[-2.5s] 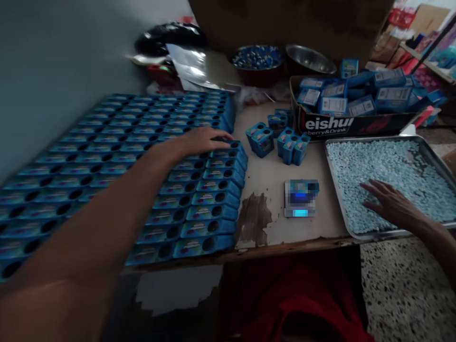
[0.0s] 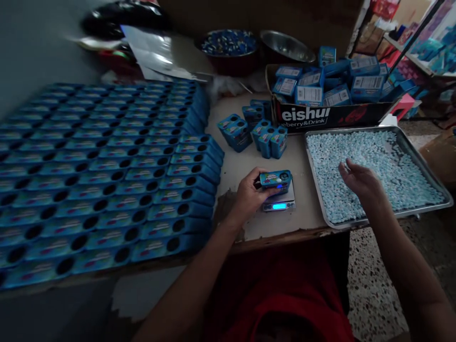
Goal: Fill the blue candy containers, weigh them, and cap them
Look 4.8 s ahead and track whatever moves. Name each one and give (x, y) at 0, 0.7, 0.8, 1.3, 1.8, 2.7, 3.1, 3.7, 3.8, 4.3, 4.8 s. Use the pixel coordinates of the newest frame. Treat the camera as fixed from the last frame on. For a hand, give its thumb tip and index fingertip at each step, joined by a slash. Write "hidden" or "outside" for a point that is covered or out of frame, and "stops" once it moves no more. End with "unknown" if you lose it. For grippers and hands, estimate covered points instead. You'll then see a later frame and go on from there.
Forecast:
blue candy container: (275, 181) (267, 184) (267, 184) (271, 181) (276, 181) (275, 181) (318, 170) (279, 180) stops
left hand: (282, 189)/(271, 177) (249, 188)/(241, 177) (249, 186)/(243, 176) (274, 177)/(272, 174) (276, 178)/(276, 179) (278, 188)/(269, 173) (312, 170)/(326, 170) (286, 186)/(274, 170) (284, 190)/(273, 172) (253, 197)/(238, 176) (246, 191)/(234, 175)

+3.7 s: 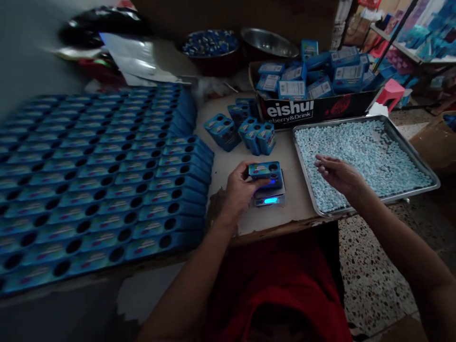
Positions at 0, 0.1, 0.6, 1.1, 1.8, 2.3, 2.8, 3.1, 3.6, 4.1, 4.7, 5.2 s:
blue candy container: (264, 174) (264, 178) (265, 176) (265, 176) (265, 176) (265, 176) (265, 176) (265, 176) (195, 92) (185, 126) (181, 132) (181, 132)
blue candy container: (266, 139) (266, 139) (266, 139) (266, 139) (266, 139) (266, 139) (266, 139) (266, 139) (266, 139) (264, 151) (265, 176) (265, 176)
left hand: (272, 179)/(259, 165) (271, 183)/(259, 167) (238, 192)/(221, 173) (231, 187)/(217, 171) (232, 184)/(221, 170) (238, 185)/(229, 169) (251, 178)/(245, 163) (261, 180)/(260, 153) (196, 102)/(194, 81) (186, 130)/(194, 118) (169, 173)/(184, 155) (216, 211)/(234, 199)
right hand: (316, 161)/(317, 156) (308, 157)/(310, 159) (280, 162)/(280, 159) (260, 165)/(266, 163) (261, 167)/(263, 167) (270, 152)/(274, 151) (331, 157)/(334, 158) (331, 161)/(332, 161) (276, 138)/(268, 127) (273, 150)/(273, 150) (318, 179)/(315, 166) (322, 166)/(321, 163)

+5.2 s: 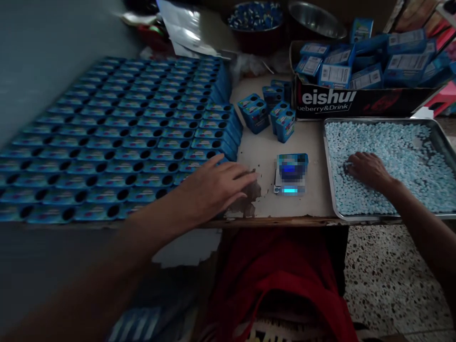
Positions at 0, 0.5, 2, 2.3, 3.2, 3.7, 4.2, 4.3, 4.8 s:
blue candy container: (293, 166) (293, 166) (307, 151) (289, 164) (287, 163) (287, 163) (287, 163) (287, 163) (317, 146)
left hand: (243, 190)/(260, 182) (278, 177)/(272, 150) (309, 158)/(300, 146) (292, 173)/(284, 159) (236, 159)/(225, 143) (256, 161)/(245, 142) (269, 166)/(262, 147) (272, 166)/(266, 147) (312, 159)/(329, 158)
right hand: (350, 167)/(349, 164) (360, 169)/(366, 167) (351, 156)/(352, 155) (356, 155)/(357, 151) (304, 162)/(306, 160) (300, 160)/(306, 160) (298, 164)/(299, 165) (303, 161)/(306, 163) (345, 144)/(330, 158)

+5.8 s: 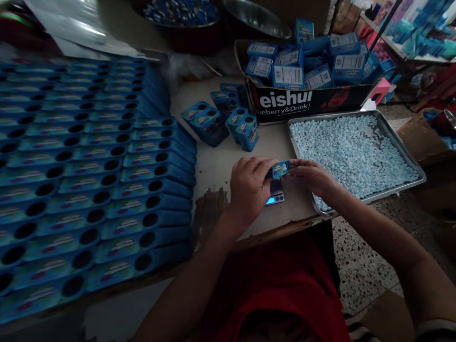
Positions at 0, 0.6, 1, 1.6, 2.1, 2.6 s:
blue candy container: (279, 171) (262, 177) (262, 177) (269, 176) (62, 90) (161, 106)
blue candy container: (248, 132) (248, 132) (248, 132) (279, 132) (262, 179) (259, 179)
left hand: (271, 173)/(278, 163) (260, 184)/(246, 164) (227, 193)/(218, 178) (269, 183)/(271, 161) (77, 97)/outside (177, 108)/(173, 96)
right hand: (288, 170)/(289, 164) (293, 131)/(289, 126) (253, 128)/(253, 124) (284, 128)/(289, 128) (267, 179)/(268, 176) (324, 165)/(324, 164)

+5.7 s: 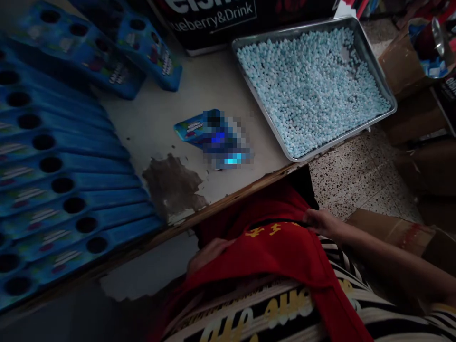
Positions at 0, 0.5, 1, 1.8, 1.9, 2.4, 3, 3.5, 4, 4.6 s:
right hand: (305, 231)/(305, 226) (322, 251)/(324, 244) (293, 223)/(291, 223) unknown

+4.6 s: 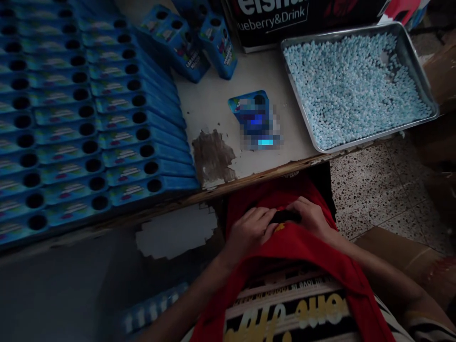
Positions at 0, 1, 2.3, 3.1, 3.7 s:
right hand: (287, 219)/(286, 214) (287, 219)/(281, 214) (288, 221)/(279, 218) (288, 221)/(280, 214) (284, 214)/(279, 207)

